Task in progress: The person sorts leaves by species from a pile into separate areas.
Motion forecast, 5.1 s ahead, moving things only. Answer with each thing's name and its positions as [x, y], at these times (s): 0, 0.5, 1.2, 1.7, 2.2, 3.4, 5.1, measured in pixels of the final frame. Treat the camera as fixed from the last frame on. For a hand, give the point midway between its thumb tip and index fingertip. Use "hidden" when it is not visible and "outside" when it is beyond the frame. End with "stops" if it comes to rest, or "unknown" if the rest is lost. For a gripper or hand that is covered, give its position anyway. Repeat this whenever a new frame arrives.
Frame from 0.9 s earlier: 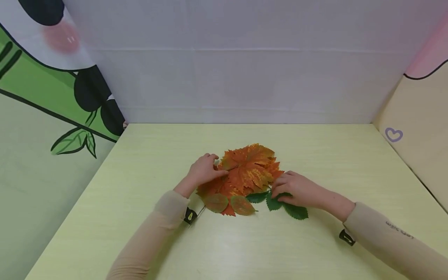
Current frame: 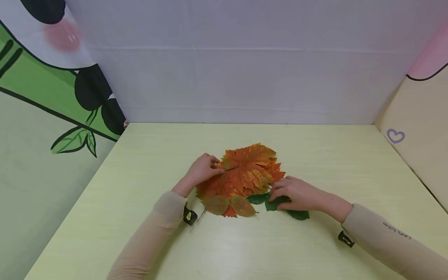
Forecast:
small green leaf: [275, 203] [274, 201] [274, 201] [286, 187] [295, 164] [333, 141] [350, 141]
right hand: [267, 205] [267, 202] [267, 202] [271, 190] [289, 161] [331, 138] [354, 141]

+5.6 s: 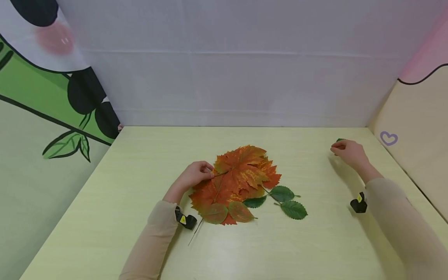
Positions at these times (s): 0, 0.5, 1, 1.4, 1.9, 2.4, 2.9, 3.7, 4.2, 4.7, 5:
small green leaf: [281, 194] [281, 194] [281, 194] [281, 194] [284, 192] [292, 181] [301, 166] [315, 154] [327, 147] [333, 147] [332, 146]
right hand: [324, 147] [299, 159] [277, 182] [275, 191] [279, 191] [287, 179] [296, 166] [312, 151] [324, 146] [330, 147] [331, 148]

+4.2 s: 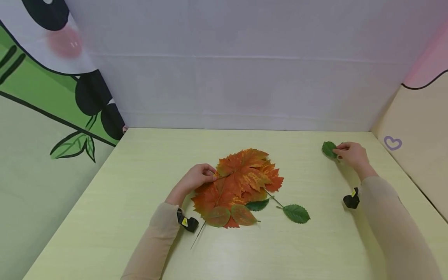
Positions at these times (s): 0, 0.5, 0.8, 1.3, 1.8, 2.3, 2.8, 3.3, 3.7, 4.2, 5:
small green leaf: [297, 214] [297, 214] [297, 214] [297, 214] [297, 214] [297, 214] [297, 214] [295, 213] [296, 209] [299, 206] [308, 175]
right hand: [327, 150] [333, 151] [334, 151] [337, 149] [326, 154] [304, 175] [292, 206] [292, 212] [293, 211] [297, 206] [302, 176]

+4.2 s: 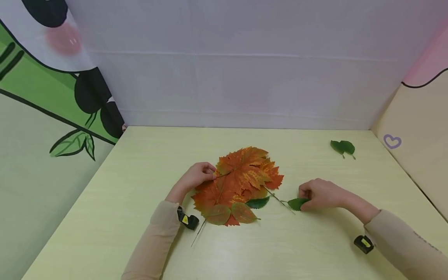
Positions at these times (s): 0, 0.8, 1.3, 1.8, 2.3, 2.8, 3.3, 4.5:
small green leaf: [298, 204] [307, 173] [318, 158] [324, 151] [328, 143] [331, 141] [328, 146] [327, 148]
right hand: [296, 205] [302, 174] [312, 157] [316, 147] [322, 142] [325, 140] [323, 144] [320, 142]

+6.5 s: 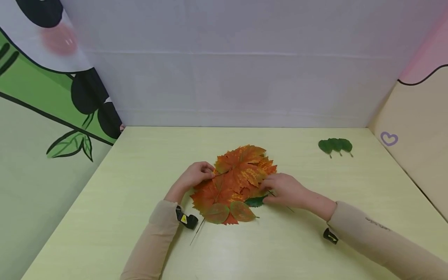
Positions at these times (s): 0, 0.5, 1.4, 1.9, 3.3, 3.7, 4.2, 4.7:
small green leaf: [255, 201] [255, 202] [265, 191] [279, 175] [313, 145] [315, 144] [313, 145] [313, 147]
right hand: [255, 195] [254, 198] [264, 189] [279, 175] [310, 148] [313, 147] [311, 148] [309, 149]

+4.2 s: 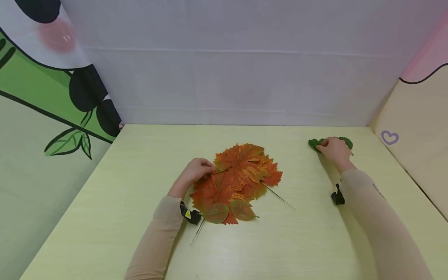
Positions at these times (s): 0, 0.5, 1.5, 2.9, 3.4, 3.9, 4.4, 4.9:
small orange-green oval leaf: [242, 210] [242, 210] [242, 210] [239, 207] [249, 198] [263, 186] [284, 176] [309, 168]
right hand: [312, 147] [310, 147] [252, 184] [239, 211] [241, 199] [258, 185] [281, 176] [305, 168]

